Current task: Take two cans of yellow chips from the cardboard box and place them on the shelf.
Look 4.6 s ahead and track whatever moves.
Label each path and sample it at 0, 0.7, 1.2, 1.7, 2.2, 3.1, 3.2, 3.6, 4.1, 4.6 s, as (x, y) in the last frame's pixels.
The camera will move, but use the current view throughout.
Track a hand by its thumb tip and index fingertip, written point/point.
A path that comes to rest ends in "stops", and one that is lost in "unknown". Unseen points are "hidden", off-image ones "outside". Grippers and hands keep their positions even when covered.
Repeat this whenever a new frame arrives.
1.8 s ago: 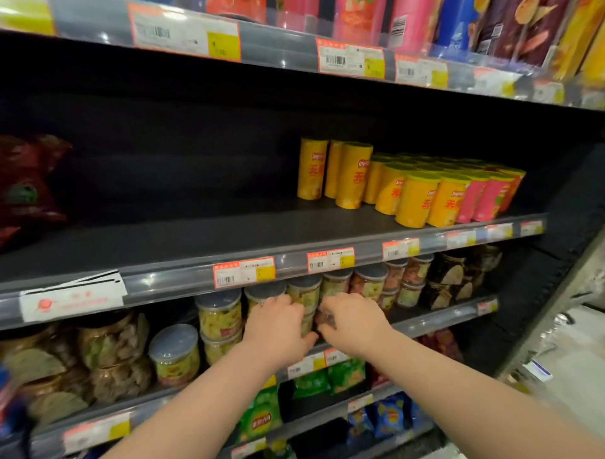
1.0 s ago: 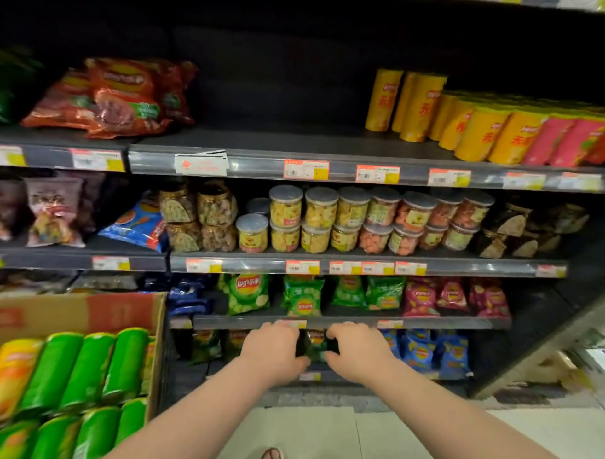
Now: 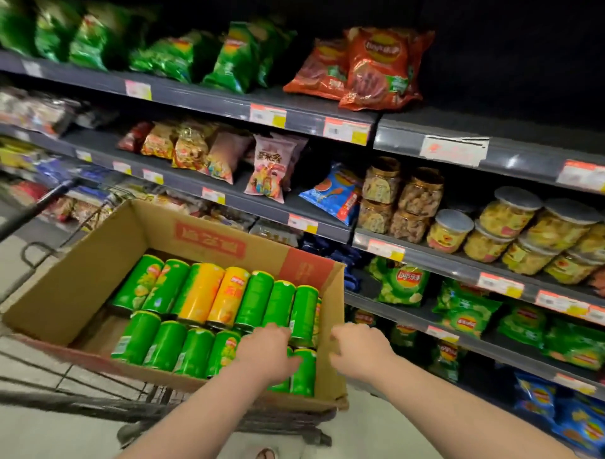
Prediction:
yellow Lay's chip can: (200, 293) (200, 293) (209, 295) (202, 300) (221, 293) (444, 333) (479, 347) outside outside outside
yellow Lay's chip can: (228, 297) (228, 297) (229, 296) (226, 298) (246, 283) (507, 355) (556, 376) outside outside outside
left hand: (301, 358)/(284, 340) (213, 304)/(203, 282) (218, 302)/(188, 284) (212, 302)/(188, 292) (232, 290)/(216, 289) (476, 353)/(442, 323) (517, 370)/(479, 337) outside outside outside
right hand: (330, 350)/(331, 335) (234, 309)/(241, 302) (221, 303)/(232, 301) (208, 301)/(236, 299) (232, 285)/(255, 277) (490, 350)/(521, 348) (536, 369)/(568, 366) outside outside outside

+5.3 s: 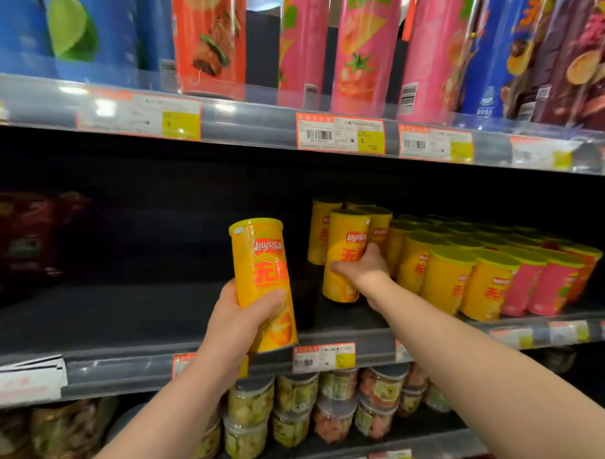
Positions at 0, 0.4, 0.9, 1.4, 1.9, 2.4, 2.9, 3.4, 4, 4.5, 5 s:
yellow Lay's chip can: (263, 284) (284, 266) (315, 262) (378, 261) (379, 260) (379, 261) (378, 261) (384, 266) (391, 263) stops
yellow Lay's chip can: (345, 256) (336, 245) (338, 243) (339, 243) (339, 243) (339, 243) (339, 243) (339, 243) (341, 243) (340, 242) (346, 248)
yellow Lay's chip can: (377, 230) (377, 230) (377, 230) (377, 230) (377, 230) (377, 230) (377, 230) (377, 230) (370, 218) (373, 219) (390, 242)
left hand: (282, 289)/(259, 275) (298, 276)/(273, 261) (330, 269)/(299, 254) (361, 299)/(337, 269) (354, 311)/(336, 295) (354, 312)/(337, 298) (354, 313)/(337, 299) (354, 313)/(337, 298) (337, 233)/(311, 212) (353, 245)/(321, 227) (355, 253)/(330, 233)
right hand: (327, 261)/(356, 245) (321, 255)/(339, 236) (338, 236)/(344, 227) (360, 247)/(376, 215) (364, 247)/(381, 212) (363, 249)/(379, 212) (362, 245)/(379, 211) (370, 250)/(376, 213) (375, 215)/(378, 199) (369, 222)/(370, 206) (380, 226)/(375, 210)

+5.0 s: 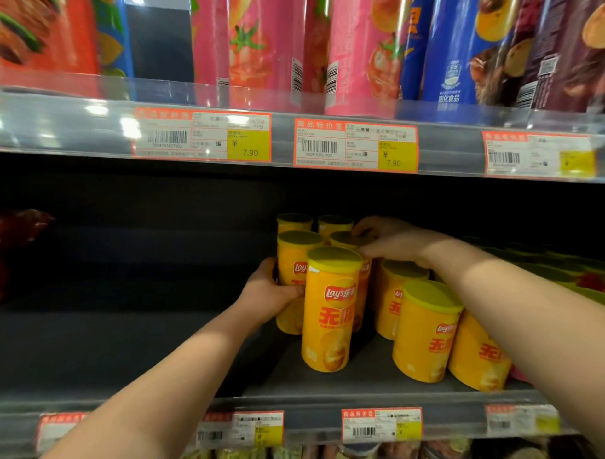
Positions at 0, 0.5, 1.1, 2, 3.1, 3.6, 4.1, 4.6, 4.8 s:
yellow Lay's chip can: (293, 224) (293, 224) (293, 224) (303, 229) (293, 228) (293, 246) stops
yellow Lay's chip can: (335, 225) (335, 225) (333, 228) (330, 230) (336, 231) (313, 248) hidden hidden hidden
left hand: (311, 285)/(288, 258) (310, 283)/(289, 255) (280, 228)/(271, 220) (304, 229)/(304, 230) (280, 226)/(273, 221) (207, 382)/(203, 349) outside unknown
right hand: (347, 251)/(346, 230) (347, 251)/(342, 231) (339, 218)/(338, 210) (329, 231)/(331, 223) (315, 218)/(319, 215) (184, 378)/(200, 339) outside unknown

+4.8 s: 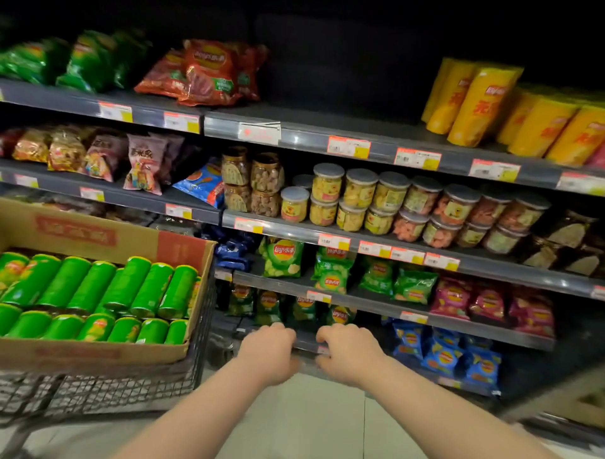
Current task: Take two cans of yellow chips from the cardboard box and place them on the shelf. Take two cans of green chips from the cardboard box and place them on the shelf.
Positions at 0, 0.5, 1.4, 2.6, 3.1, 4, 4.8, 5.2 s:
green Lay's chip can: (151, 290) (151, 290) (151, 290) (143, 303) (137, 318) (198, 245) (283, 184) (320, 157)
green Lay's chip can: (178, 292) (178, 292) (178, 292) (165, 313) (166, 314) (230, 252) (321, 189) (361, 159)
left hand: (301, 355)/(291, 338) (250, 399)/(241, 375) (113, 306)/(110, 300) (138, 291)/(112, 282) (136, 300)/(118, 302) (172, 221)/(180, 231) (282, 170)/(280, 171) (332, 143)/(327, 146)
right hand: (315, 352)/(317, 335) (278, 393)/(278, 373) (149, 300)/(160, 294) (137, 296)/(160, 300) (130, 295)/(163, 297) (186, 233)/(209, 230) (285, 169)/(306, 167) (337, 141)/(351, 140)

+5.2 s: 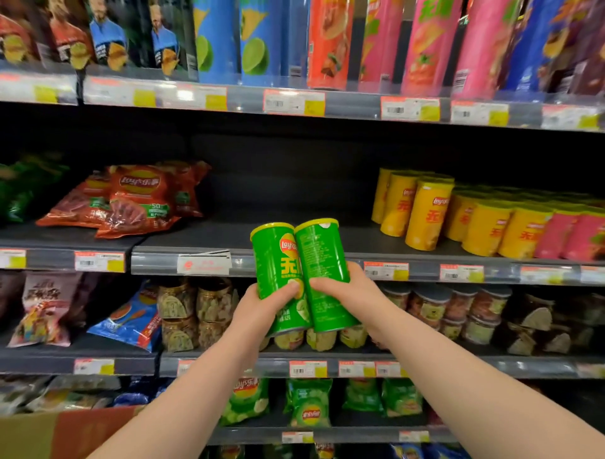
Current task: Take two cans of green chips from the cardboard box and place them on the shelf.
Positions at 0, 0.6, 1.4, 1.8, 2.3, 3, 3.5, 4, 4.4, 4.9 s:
green Lay's chip can: (281, 277) (325, 236) (316, 205) (326, 201) (329, 198) (328, 197) (329, 197) (329, 192) stops
green Lay's chip can: (327, 274) (364, 239) (353, 214) (359, 208) (357, 207) (355, 205) stops
left hand: (299, 282)/(292, 281) (339, 235)/(319, 232) (327, 212)/(316, 198) (337, 211)/(323, 194) (338, 210)/(323, 193) (337, 208)/(322, 192) (336, 208)/(321, 191) (336, 203)/(323, 190) stops
right hand: (306, 281)/(317, 267) (344, 232)/(358, 228) (336, 207)/(350, 201) (342, 208)/(358, 195) (348, 187)/(376, 162) (352, 183)/(349, 158) (352, 182)/(348, 162) stops

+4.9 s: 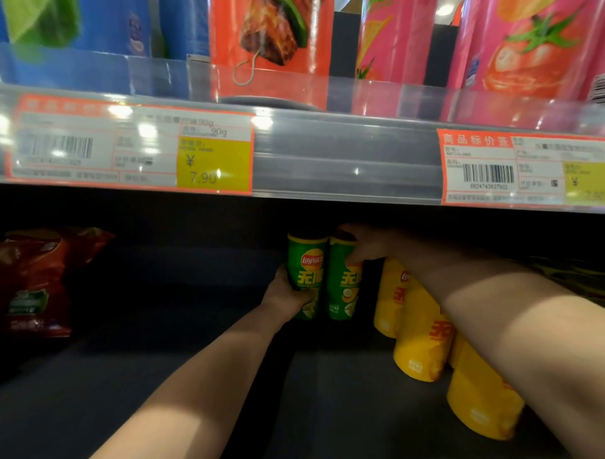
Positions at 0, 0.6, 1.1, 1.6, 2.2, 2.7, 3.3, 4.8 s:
left hand: (317, 293)/(292, 266) (314, 300)/(293, 274) (319, 304)/(299, 299) (295, 371)/(273, 350) outside unknown
right hand: (348, 259)/(338, 226) (343, 258)/(341, 230) (343, 260)/(332, 227) (302, 368)/(300, 345) outside unknown

